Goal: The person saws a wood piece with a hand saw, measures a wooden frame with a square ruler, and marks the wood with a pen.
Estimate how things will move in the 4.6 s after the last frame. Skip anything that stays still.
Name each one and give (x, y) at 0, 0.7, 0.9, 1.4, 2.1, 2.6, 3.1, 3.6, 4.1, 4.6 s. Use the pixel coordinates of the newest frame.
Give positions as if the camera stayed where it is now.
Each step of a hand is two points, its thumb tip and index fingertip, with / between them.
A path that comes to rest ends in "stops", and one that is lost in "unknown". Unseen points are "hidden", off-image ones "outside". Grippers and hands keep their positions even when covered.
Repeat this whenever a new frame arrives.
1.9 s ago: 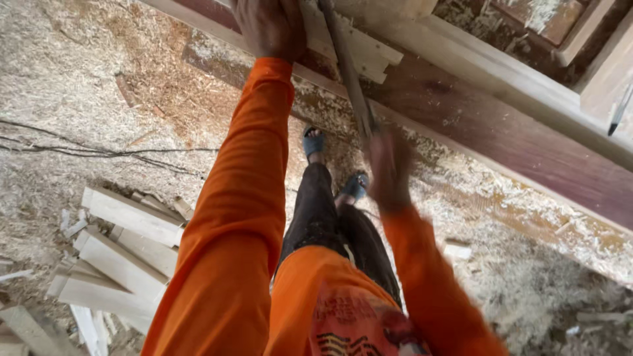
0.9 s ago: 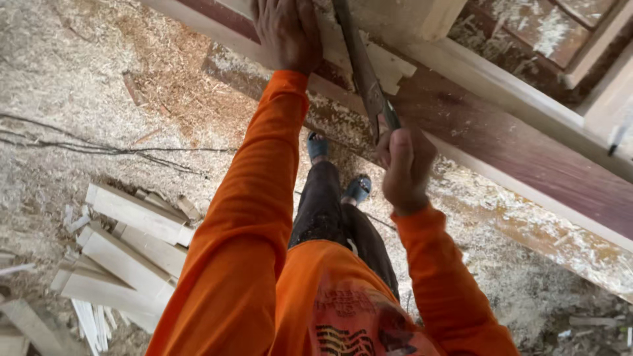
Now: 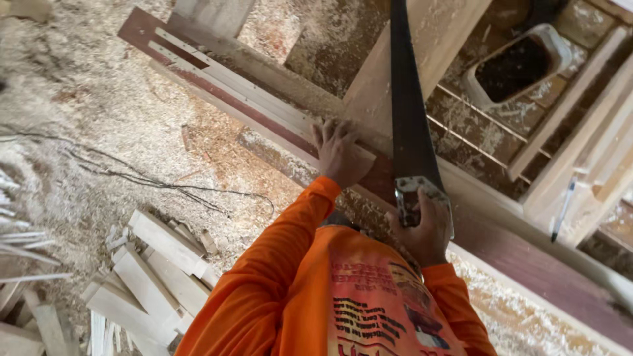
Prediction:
hand saw: (411, 124) (446, 139) stops
white pen: (563, 210) (563, 210) (563, 210) (563, 210) (563, 210) (563, 210) (563, 210) (563, 210) (632, 231) outside
thin pale wood strip: (277, 104) (291, 119) (311, 124) (297, 119) (304, 137) (402, 184) (554, 269) (581, 289) (590, 292) (590, 292)
thin tan wood strip: (569, 102) (569, 102) (569, 102) (569, 102) (569, 102) (569, 102) (569, 102) outside outside outside
short wood offcut: hidden (340, 133) (394, 116) stops
left hand: (366, 157)/(361, 137) (281, 104)/(286, 95) (258, 83)/(245, 78) (252, 86)/(226, 78) (259, 49)/(263, 99) (448, 155)/(455, 173) (479, 196)/(475, 183) (518, 166)/(511, 162) outside outside
right hand: (393, 213)/(420, 189) (363, 184)/(377, 152) (366, 166)/(384, 145) (345, 171)/(363, 142) (350, 179)/(363, 168) (454, 237)/(469, 226) (609, 287)/(617, 288) (608, 277)/(619, 278) (581, 242)/(582, 243) outside

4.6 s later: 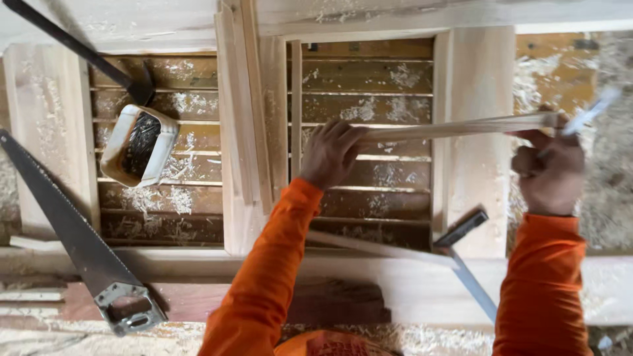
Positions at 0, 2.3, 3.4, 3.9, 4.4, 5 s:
square ruler with black handle: (458, 265) (458, 265) (458, 265) (458, 265) (458, 265) (460, 232)
white pen: (590, 111) hidden hidden hidden outside (523, 267)
thin tan wood strip: (445, 130) (461, 29) (425, 1) outside (422, 0) (389, 261)
left hand: (360, 142)/(361, 129) (425, 41)/(422, 33) (418, 8)/(428, 3) (411, 4)/(415, 5) (406, 7)/outside (333, 280)/(329, 266)
right hand: (553, 125)/(543, 119) (572, 20)/(551, 39) unknown

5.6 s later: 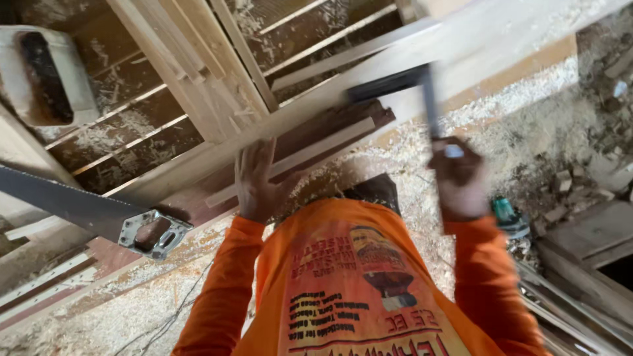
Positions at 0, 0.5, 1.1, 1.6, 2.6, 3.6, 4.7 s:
square ruler with black handle: (428, 89) (384, 141) (396, 144) (397, 123) (400, 130) (438, 122) (399, 104)
white pen: (453, 151) (421, 163) (426, 158) (444, 195) (449, 166) (453, 171) (426, 121)
thin tan wood strip: (292, 162) (310, 162) (315, 163) (328, 142) (311, 149) (327, 141) (311, 145)
left hand: (307, 172)/(279, 140) (367, 144)/(375, 122) (366, 147)/(379, 126) (350, 137)/(341, 112) (355, 133)/(365, 118) (363, 130)/(372, 123) (357, 133)/(363, 123)
right hand: (441, 148)/(436, 153) (415, 159)/(401, 167) (403, 139)/(401, 129) (418, 175)/(406, 188) (421, 158)/(433, 143) (425, 159)/(436, 145) (391, 115)/(393, 117)

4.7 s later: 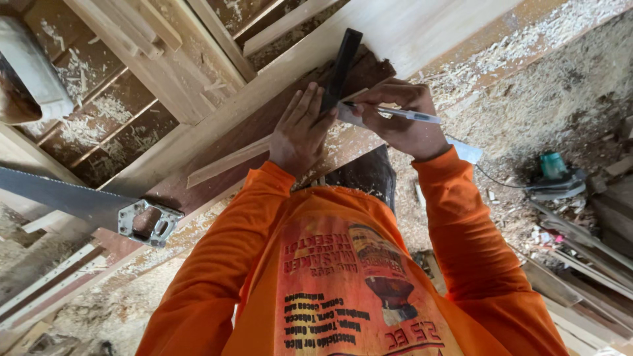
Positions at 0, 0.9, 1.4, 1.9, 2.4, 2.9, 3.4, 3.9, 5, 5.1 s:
square ruler with black handle: (346, 111) (347, 130) (423, 1) outside (281, 114) (158, 224) hidden hidden hidden hidden
white pen: (398, 113) (429, 173) (490, 50) hidden hidden hidden hidden hidden hidden hidden
thin tan wood strip: (277, 140) (264, 152) (264, 165) (241, 216) (183, 235) (124, 277) (92, 279) (94, 272) (108, 266) (109, 266)
left hand: (327, 123)/(334, 111) (315, 135)/(310, 110) (276, 158)/(268, 146) (245, 206)/(240, 199) (187, 228)/(179, 223) (132, 270)/(127, 265) (103, 275)/(95, 270) (102, 269)/(100, 268) (95, 277)/(89, 282) (96, 276)/(89, 282)
right hand: (358, 108)/(360, 109) (399, 129)/(405, 126) (490, 8)/(485, 11) outside unknown

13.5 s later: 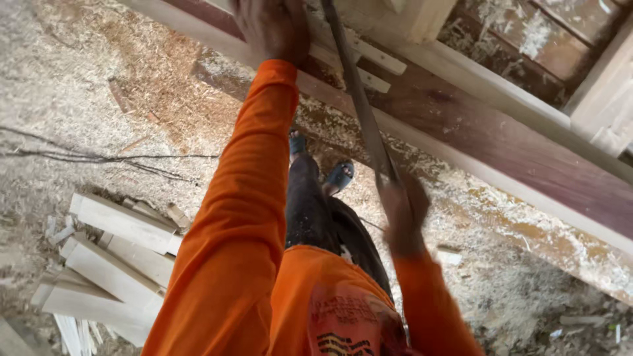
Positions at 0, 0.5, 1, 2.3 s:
hand saw: (362, 104) (343, 97) (360, 82) (448, 111)
thin tan wood strip: hidden (230, 10) hidden outside
right hand: (391, 194)/(389, 195) (381, 183)/(376, 179) (390, 160)/(384, 166) (450, 211)/(471, 193)

